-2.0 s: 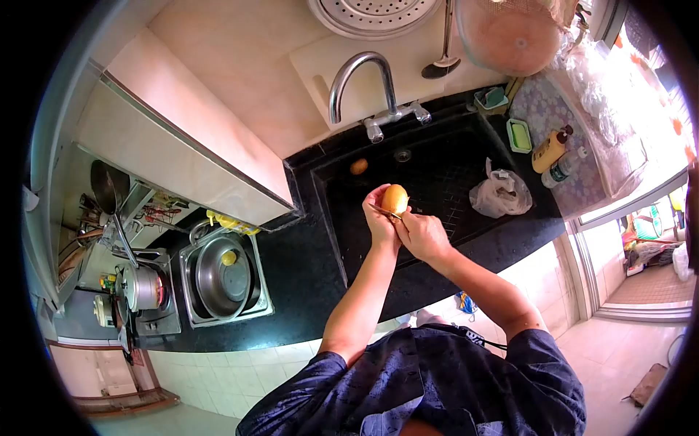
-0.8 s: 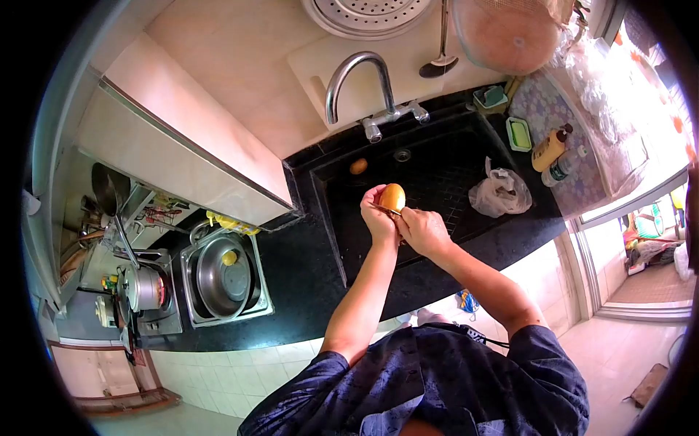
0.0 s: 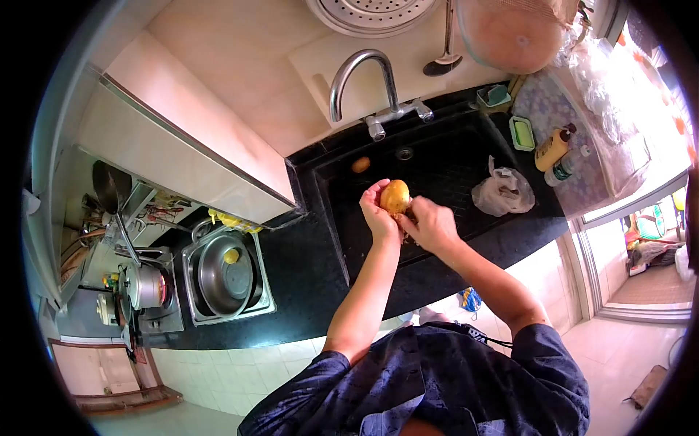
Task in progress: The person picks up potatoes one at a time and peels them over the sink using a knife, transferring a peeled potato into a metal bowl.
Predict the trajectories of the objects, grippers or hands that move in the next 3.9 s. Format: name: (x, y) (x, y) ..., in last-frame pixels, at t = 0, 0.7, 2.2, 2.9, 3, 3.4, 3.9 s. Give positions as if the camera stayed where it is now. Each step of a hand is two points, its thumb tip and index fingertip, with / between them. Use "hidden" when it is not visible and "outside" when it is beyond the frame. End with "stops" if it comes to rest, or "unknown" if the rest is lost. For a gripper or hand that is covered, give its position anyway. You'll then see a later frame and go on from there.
small paring knife: (411, 202) (405, 192) (400, 200) (391, 205) stops
left hand: (368, 190)/(386, 183) (366, 192)/(383, 182) (345, 194)/(376, 182) (352, 191)/(380, 179) (349, 192)/(379, 180) (351, 191)/(375, 180) (364, 187)/(380, 180)

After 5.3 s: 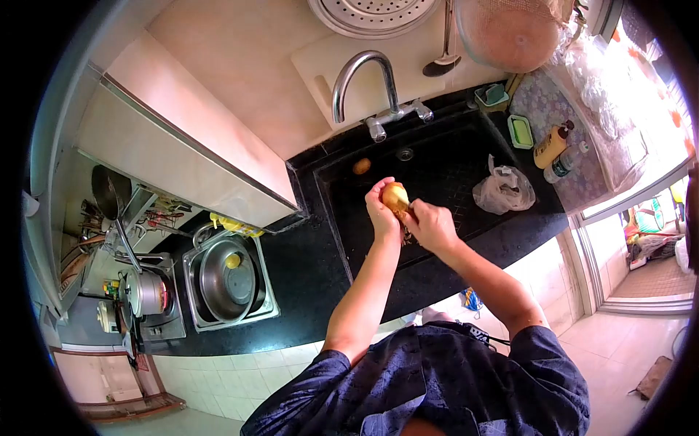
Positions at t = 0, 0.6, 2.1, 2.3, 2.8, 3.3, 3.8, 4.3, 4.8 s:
small paring knife: (406, 207) (400, 202) (392, 208) (396, 207) (401, 196) (395, 211) (394, 209) (393, 215) (406, 199)
left hand: (377, 187)/(392, 179) (369, 187)/(384, 180) (364, 186)/(377, 177) (363, 185)/(376, 176) (364, 186)/(376, 177) (370, 186)/(377, 175) (362, 185)/(372, 176) (362, 188)/(375, 180) (369, 187)/(374, 178)

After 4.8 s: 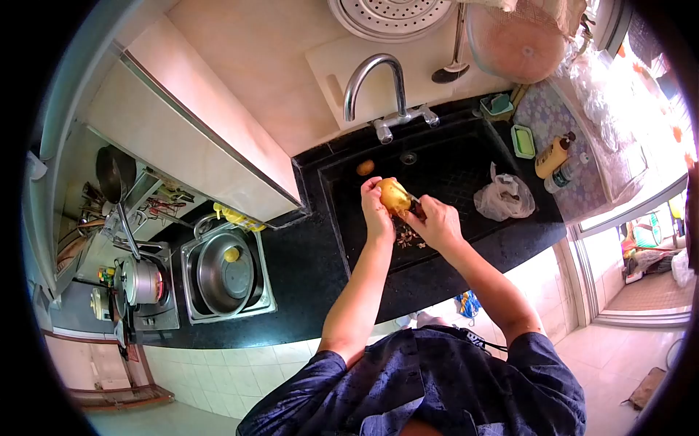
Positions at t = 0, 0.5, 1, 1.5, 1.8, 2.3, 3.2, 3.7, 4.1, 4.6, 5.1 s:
yellow potato: (394, 196) (392, 195) (387, 197) (384, 197) (378, 204) (385, 206) (389, 194) (390, 192) stops
small paring knife: (411, 198) (402, 207) (402, 198) (392, 212) (404, 206) (396, 207) (405, 195) (399, 207) (414, 201) (402, 202) (403, 205)
left hand: (375, 185)/(380, 177) (375, 184)/(383, 175) (368, 187)/(380, 177) (367, 190)/(377, 179) (361, 193)/(368, 186) (370, 193)/(378, 186) (373, 183)/(381, 175) (373, 185)/(380, 173) (378, 181)/(384, 172) (373, 179)/(377, 170) (377, 180)/(383, 170)
right hand: (406, 214)/(423, 212) (398, 220)/(414, 217) (398, 213)/(414, 212) (395, 217)/(407, 220) (413, 221)/(415, 211) (393, 218)/(407, 220) (401, 208)/(414, 211) (402, 214)/(414, 215) (409, 208)/(422, 210) (395, 212)/(409, 209) (402, 211)/(415, 212)

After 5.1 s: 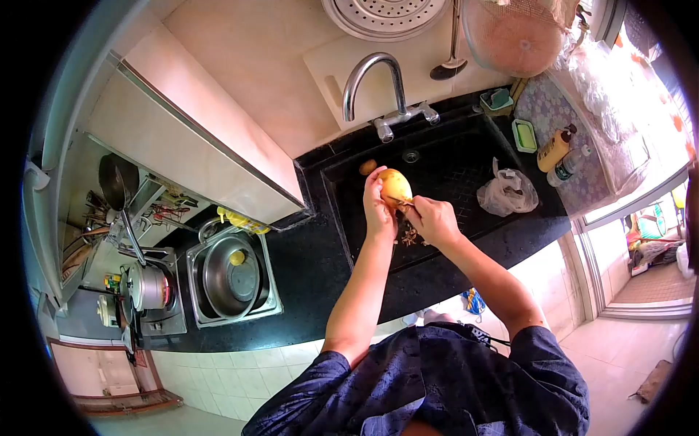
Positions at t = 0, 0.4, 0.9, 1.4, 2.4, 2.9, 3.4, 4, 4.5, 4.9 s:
left hand: (378, 179)/(385, 169) (374, 179)/(380, 172) (370, 181)/(376, 171) (372, 174)/(379, 169) (375, 177)/(382, 176) (372, 181)/(380, 176) (370, 182)/(378, 176) (369, 182)/(373, 178) (370, 185)/(379, 183) (376, 180)/(388, 186)

